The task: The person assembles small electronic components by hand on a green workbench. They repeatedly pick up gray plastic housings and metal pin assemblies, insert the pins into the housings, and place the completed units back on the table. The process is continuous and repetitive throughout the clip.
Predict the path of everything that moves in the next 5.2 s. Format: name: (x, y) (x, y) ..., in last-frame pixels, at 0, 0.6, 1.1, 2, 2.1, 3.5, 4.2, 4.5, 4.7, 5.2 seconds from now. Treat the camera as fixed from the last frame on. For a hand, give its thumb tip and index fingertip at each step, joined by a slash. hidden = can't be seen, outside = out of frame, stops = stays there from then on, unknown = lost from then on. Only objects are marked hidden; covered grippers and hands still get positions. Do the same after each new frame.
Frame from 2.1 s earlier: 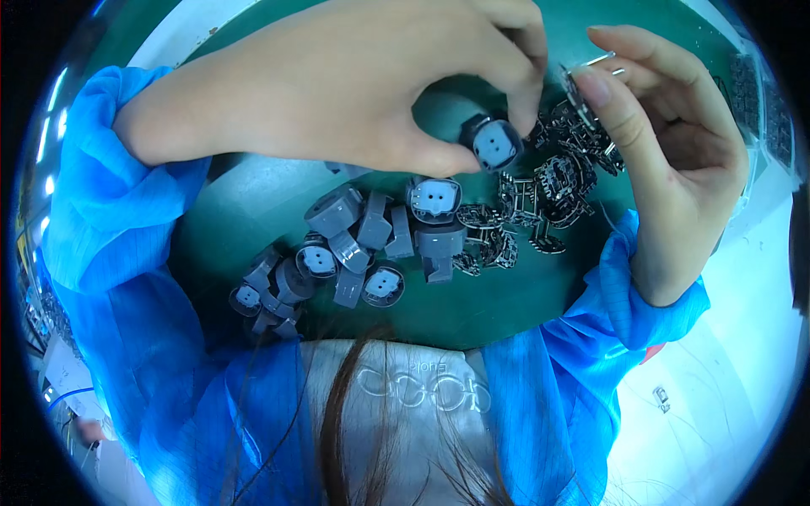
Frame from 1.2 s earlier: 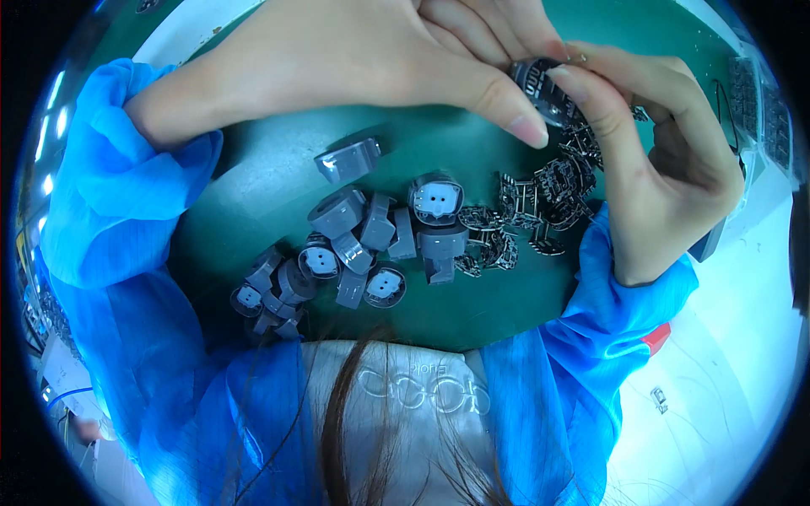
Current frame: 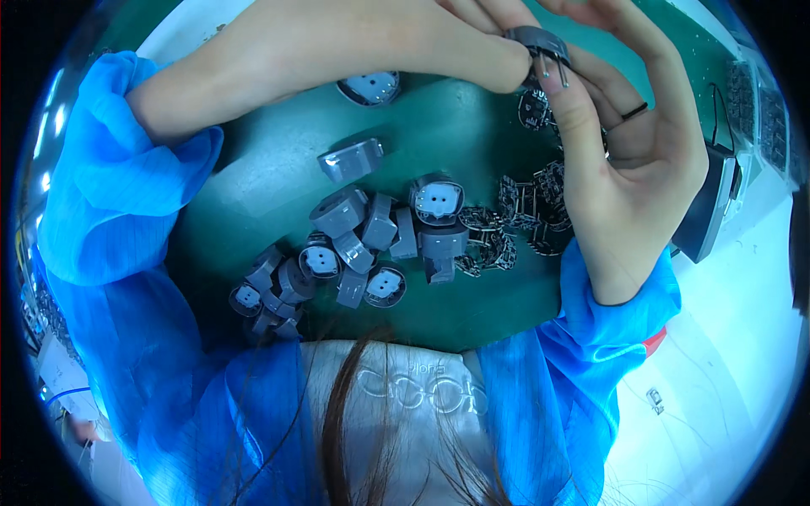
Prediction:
gray plastic housing: (537, 48) hidden hidden hidden hidden (119, 37) (119, 37) (119, 37) hidden hidden
gray plastic housing: (368, 86) (368, 86) (368, 86) (462, 71) (461, 72) (485, 61) (492, 18) (485, 30) (494, 51) (477, 30)
metal pin assembly: (534, 110) (534, 110) (520, 104) (500, 110) (489, 106) (494, 80) (499, 48) (495, 70) (491, 91) (475, 60)
left hand: (498, 69)/(542, 16) outside (347, 74)/(389, 4) (431, 118)/(449, 62) (432, 119)/(444, 62) (444, 110)/(465, 30) (465, 49)/outside (429, 67)/(469, 4) (424, 80)/(466, 21) (439, 51)/outside
right hand: (556, 63)/(566, 25) (564, 47)/(576, 18) (540, 113)/(556, 79) (524, 78)/(537, 54) (515, 80)/(531, 54) (475, 93)/(490, 18) (509, 62)/(529, 7) (519, 65)/(532, 15) (526, 73)/(535, 37) (482, 66)/(501, 14)

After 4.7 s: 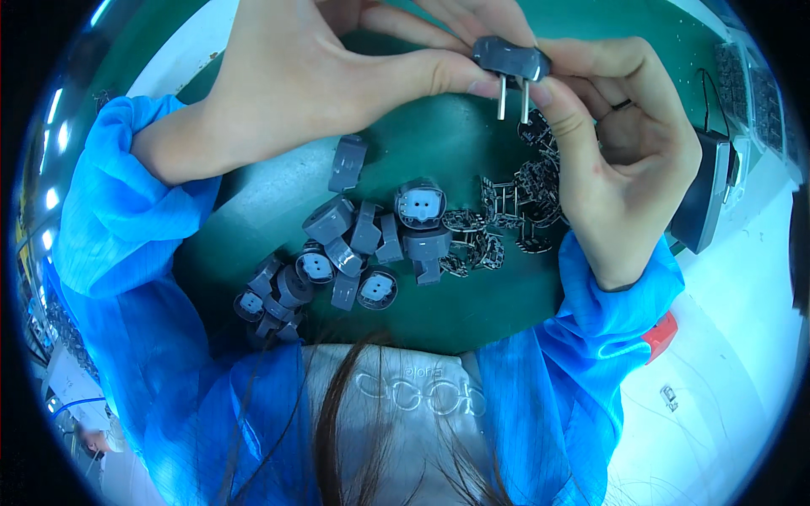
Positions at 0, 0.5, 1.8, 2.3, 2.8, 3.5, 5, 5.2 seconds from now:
gray plastic housing: (511, 58) (497, 40) hidden hidden hidden hidden (109, 43) (109, 43)
metal pin assembly: (513, 95) (494, 66) hidden hidden hidden hidden hidden hidden
gray plastic housing: (419, 205) (419, 205) (419, 205) (467, 102) (477, 84) (489, 95) (532, 49) (559, 43)
metal pin assembly: (534, 129) (534, 129) (534, 129) (533, 141) (542, 140) (503, 100) (534, 74) (565, 54)
left hand: (449, 86)/(486, 32) (461, 59)/(490, 11) unknown
right hand: (539, 78)/(546, 45) (499, 72)/(513, 24) (572, 145)/(586, 94) (538, 137)/(549, 107) (560, 135)/(571, 109) (528, 92)/(546, 81) (521, 62)/(521, 19) (533, 53)/(531, 5)

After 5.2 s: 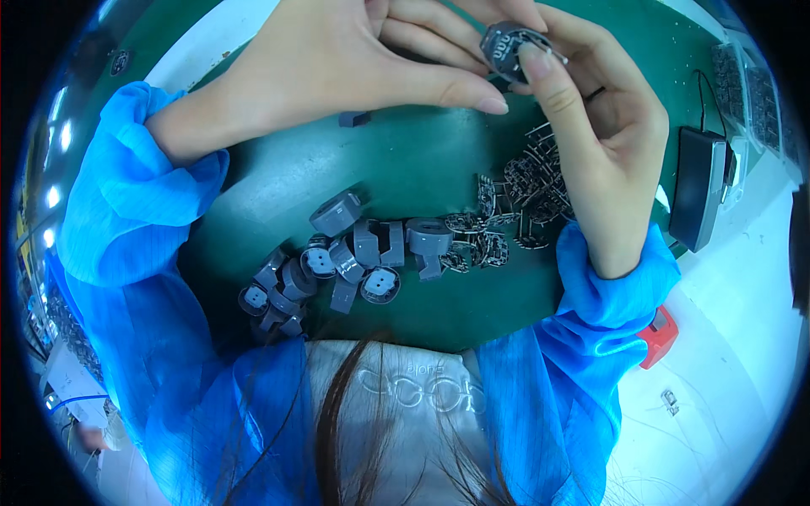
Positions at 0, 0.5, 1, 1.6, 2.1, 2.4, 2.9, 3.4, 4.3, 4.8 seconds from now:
gray plastic housing: (511, 49) (504, 96) (479, 146) (329, 41) outside outside stops
metal pin assembly: (529, 58) (554, 108) (535, 152) hidden hidden hidden hidden hidden hidden hidden
gray plastic housing: (354, 119) (354, 119) (354, 119) (354, 119) (420, 86) (467, 109) (496, 75) (490, 83) (512, 54) (509, 70)
metal pin assembly: hidden hidden hidden (586, 92) (540, 77) (533, 68) (537, 74) (500, 78) (498, 57) (495, 74)
left hand: (488, 101)/(519, 26) (468, 151)/(530, 94) (453, 124)/(500, 102) outside (418, 115)/(437, 80) (489, 117)/(436, 102) (476, 96)/(482, 49) (464, 104)/(480, 52) (467, 70)/(483, 18) (475, 74)/(476, 26)
right hand: (505, 60)/(506, 14) (516, 109)/(499, 48) (490, 139)/(488, 82) (586, 85)/(606, 67) (552, 82)/(554, 66) (549, 70)/(551, 53) (538, 74)/(534, 41) (516, 58)/(517, 45) (504, 58)/(507, 18) (505, 62)/(505, 33)

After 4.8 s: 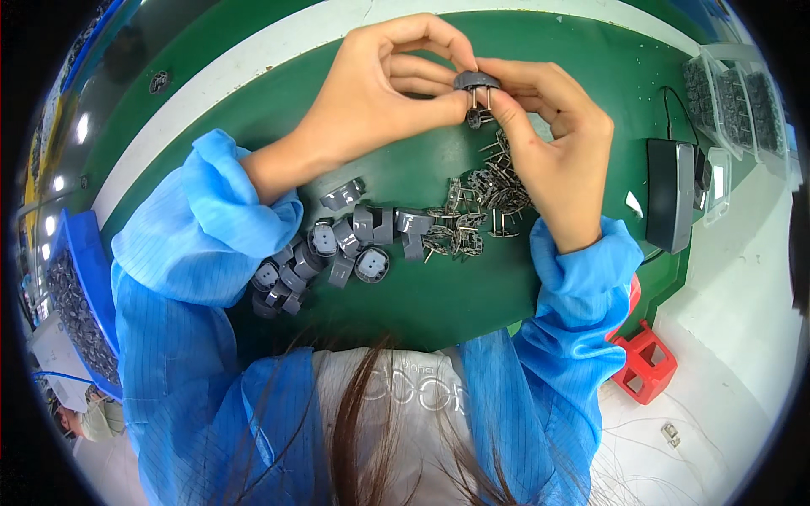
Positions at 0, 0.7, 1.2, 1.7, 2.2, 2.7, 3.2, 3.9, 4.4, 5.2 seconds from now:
gray plastic housing: (476, 81) hidden hidden outside stops
gray plastic housing: hidden hidden (438, 90) (457, 61) (455, 89) (454, 82) (463, 112) (461, 108) (482, 83) (481, 78)
metal pin assembly: hidden (489, 119) (520, 83) (496, 93) (479, 103) (497, 90) (489, 98) (473, 111) (489, 88) (481, 89)
gray plastic housing: hidden hidden (411, 82) (388, 126) stops
gray plastic housing: hidden hidden (410, 104) (399, 158) stops
left hand: (464, 98)/(466, 61) (349, 160)/(405, 110) (399, 119)/(433, 85) (459, 71)/(465, 49) (468, 66)/(477, 68) (458, 117)/(444, 77) (456, 144)/(455, 102) (453, 138)/(466, 81) (461, 110)/(472, 65) (451, 95)/(466, 39)
right hand: (487, 88)/(486, 65) (468, 134)/(487, 99) (488, 104)/(508, 68) (496, 95)/(495, 66) (492, 95)/(497, 80) (507, 84)/(519, 72) (502, 87)/(511, 73) (481, 96)/(488, 82) (489, 82)/(491, 50) (482, 85)/(489, 53)

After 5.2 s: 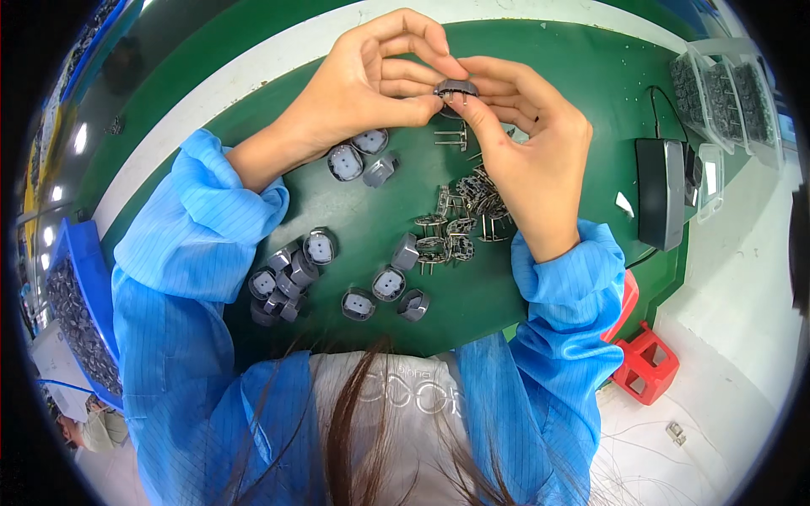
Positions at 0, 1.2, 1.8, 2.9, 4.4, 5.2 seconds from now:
gray plastic housing: (456, 89) (461, 102) (457, 135) hidden hidden hidden
metal pin assembly: (456, 100) (483, 97) (497, 133) hidden hidden hidden
gray plastic housing: (370, 140) (370, 140) (370, 140) (440, 114) (466, 89) hidden
metal pin assembly: (454, 135) (454, 135) hidden (475, 123) (469, 94) hidden
left hand: (428, 107)/(440, 51) (445, 126)/(467, 76) (448, 175)/(479, 111) (423, 130)/(458, 92) (440, 105)/(458, 77) (431, 68)/(455, 47)
right hand: (456, 96)/(462, 64) (463, 101)/(460, 80) (460, 135)/(453, 105) (479, 118)/(484, 102) (447, 97)/(447, 40) (482, 100)/(486, 67)

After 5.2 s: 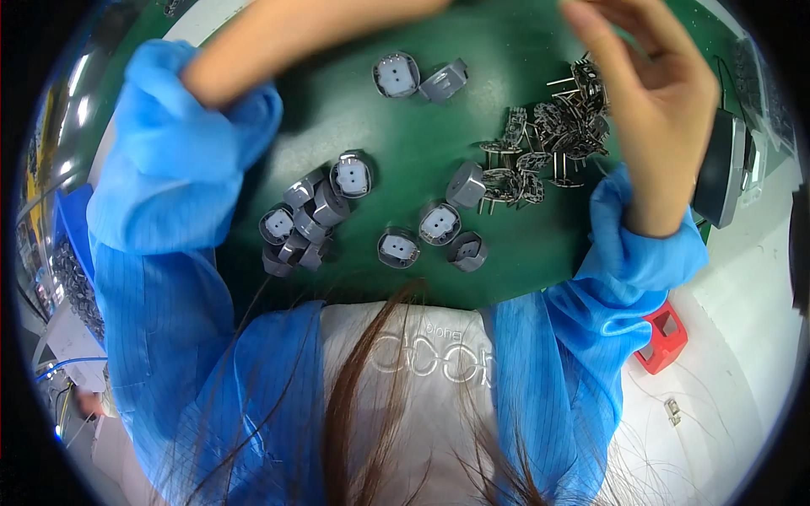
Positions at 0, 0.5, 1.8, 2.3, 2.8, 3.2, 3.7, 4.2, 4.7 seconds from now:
gray plastic housing: (444, 81) (444, 81) (503, 40) (518, 51) (513, 25) (499, 9) hidden hidden hidden
metal pin assembly: hidden (587, 56) (539, 44) (539, 58) (521, 39) hidden hidden hidden hidden
gray plastic housing: (396, 76) (396, 76) (396, 76) (396, 76) (396, 76) (396, 76) (396, 76) (443, 62) (504, 50)
metal pin assembly: hidden hidden (509, 129) (509, 129) (509, 129) (509, 129) (505, 117) (573, 39) (531, 59)
left hand: outside outside (496, 87)/(525, 18) (497, 84)/(519, 42) (485, 57)/outside outside unknown
right hand: (552, 6)/outside (600, 56)/(593, 34) (540, 35)/(539, 4) (538, 29)/(550, 9) (499, 31)/outside (532, 24)/outside (530, 111)/(530, 91) (562, 67)/(528, 29) (525, 44)/(531, 15)

